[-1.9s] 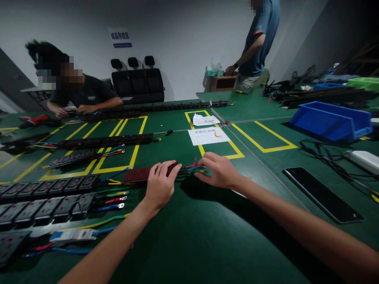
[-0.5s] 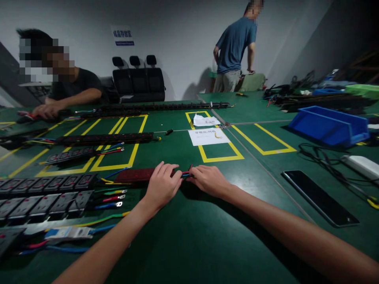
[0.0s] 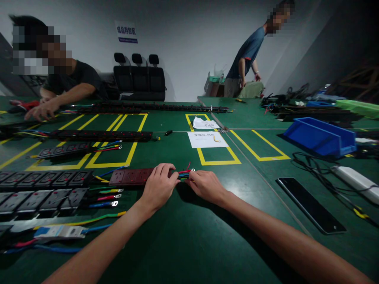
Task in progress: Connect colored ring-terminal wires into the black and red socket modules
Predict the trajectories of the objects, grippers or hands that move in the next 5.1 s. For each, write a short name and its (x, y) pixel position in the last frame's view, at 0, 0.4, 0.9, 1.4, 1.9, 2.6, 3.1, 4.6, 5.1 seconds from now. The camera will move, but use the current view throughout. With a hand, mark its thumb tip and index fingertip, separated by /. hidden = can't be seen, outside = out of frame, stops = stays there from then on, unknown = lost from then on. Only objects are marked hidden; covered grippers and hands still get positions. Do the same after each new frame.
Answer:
right hand: (187, 181)/(191, 181) (187, 180)/(190, 181) (188, 181)/(192, 182) (188, 179)/(191, 182) (194, 180)/(191, 183) (197, 176)/(203, 182) (196, 182)/(189, 180) (197, 177)/(196, 180) (198, 176)/(197, 176)

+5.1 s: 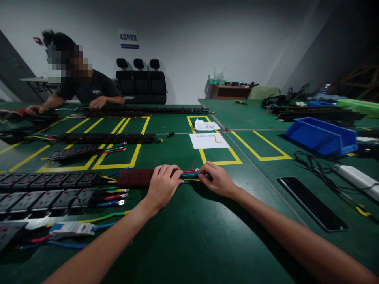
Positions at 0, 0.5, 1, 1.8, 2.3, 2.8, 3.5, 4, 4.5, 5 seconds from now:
right hand: (200, 176)/(200, 176) (198, 174)/(197, 177) (195, 174)/(197, 176) (195, 177)/(195, 177) (198, 178)/(203, 180) (199, 176)/(202, 178) (196, 182)/(193, 174) (195, 182)/(192, 174) (194, 183)/(188, 174) (192, 181)/(189, 180)

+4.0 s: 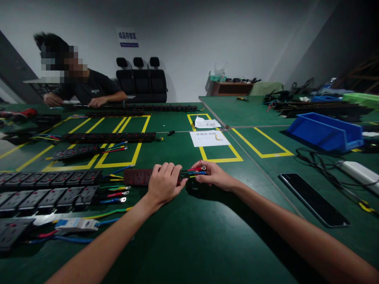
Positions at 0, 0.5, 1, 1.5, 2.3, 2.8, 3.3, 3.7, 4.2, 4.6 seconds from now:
left hand: (185, 178)/(179, 170) (183, 180)/(181, 171) (184, 181)/(182, 170) (183, 179)/(182, 169) (183, 176)/(182, 165) (179, 171)/(177, 161) (180, 172)/(178, 161) (180, 172)/(178, 162) (181, 175)/(180, 165) (182, 178)/(181, 166)
right hand: (195, 179)/(192, 171) (194, 180)/(188, 171) (192, 178)/(189, 177) (195, 179)/(196, 176) (193, 177)/(195, 180) (205, 166)/(207, 174) (201, 168)/(203, 176) (199, 175)/(199, 171) (199, 177)/(193, 176) (198, 181)/(193, 178)

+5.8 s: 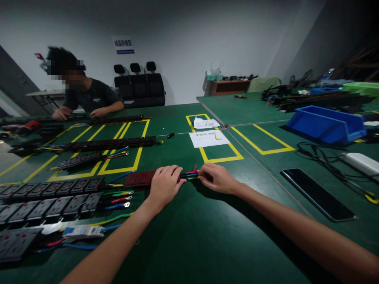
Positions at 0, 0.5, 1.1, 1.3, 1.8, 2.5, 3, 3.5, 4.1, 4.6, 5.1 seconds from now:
red socket module with wires: (153, 177) (153, 178) (153, 177) (153, 178) (153, 178) (153, 178) (152, 178) (152, 178) (153, 179) (153, 180) (136, 159)
right hand: (202, 178)/(201, 178) (200, 179)/(200, 178) (199, 179)/(196, 181) (198, 180)/(196, 181) (199, 178)/(196, 179) (199, 179)/(196, 182) (198, 179)/(200, 179) (198, 178)/(201, 179) (203, 170)/(208, 175) (208, 160)/(214, 168) (209, 158)/(214, 167)

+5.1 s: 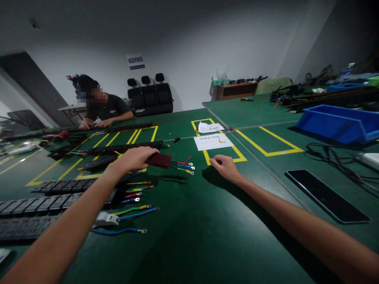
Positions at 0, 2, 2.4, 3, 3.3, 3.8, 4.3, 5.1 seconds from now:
red socket module with wires: (145, 159) (88, 172) stops
black socket module with wires: (77, 186) (77, 184) (94, 182) (127, 179) (128, 180) (126, 180) (124, 180) (123, 181)
left hand: (147, 162)/(158, 155) (98, 184)/(113, 175) (120, 180)/(132, 169) (171, 178)/(172, 160) (185, 172)/(180, 166) (184, 176)/(184, 175) (179, 182)/(181, 179) (176, 183)/(179, 183)
right hand: (211, 160)/(216, 168) (207, 162)/(212, 169) (207, 162)/(212, 169) (207, 161)/(212, 168) (207, 162)/(212, 169) (202, 178)/(203, 175) (201, 175)/(203, 176) (182, 172)/(186, 181)

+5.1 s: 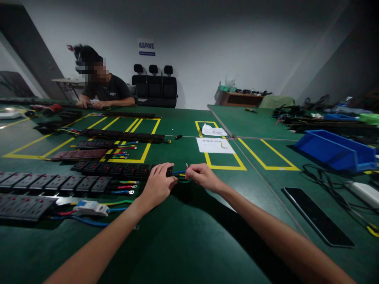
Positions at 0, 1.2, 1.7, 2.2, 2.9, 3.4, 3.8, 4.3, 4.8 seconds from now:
left hand: (174, 181)/(177, 181) (167, 180)/(169, 164) (169, 184)/(167, 168) (170, 188)/(169, 171) (171, 186)/(168, 172) (171, 185)/(178, 175) (173, 182)/(177, 174) (172, 182)/(177, 173) (174, 184)/(178, 181)
right hand: (185, 171)/(187, 180) (184, 173)/(185, 177) (181, 183)/(183, 186) (194, 180)/(192, 178) (181, 187)/(184, 186) (181, 187)/(182, 184) (183, 180)/(184, 182) (186, 182)/(187, 181) (199, 188)/(193, 189)

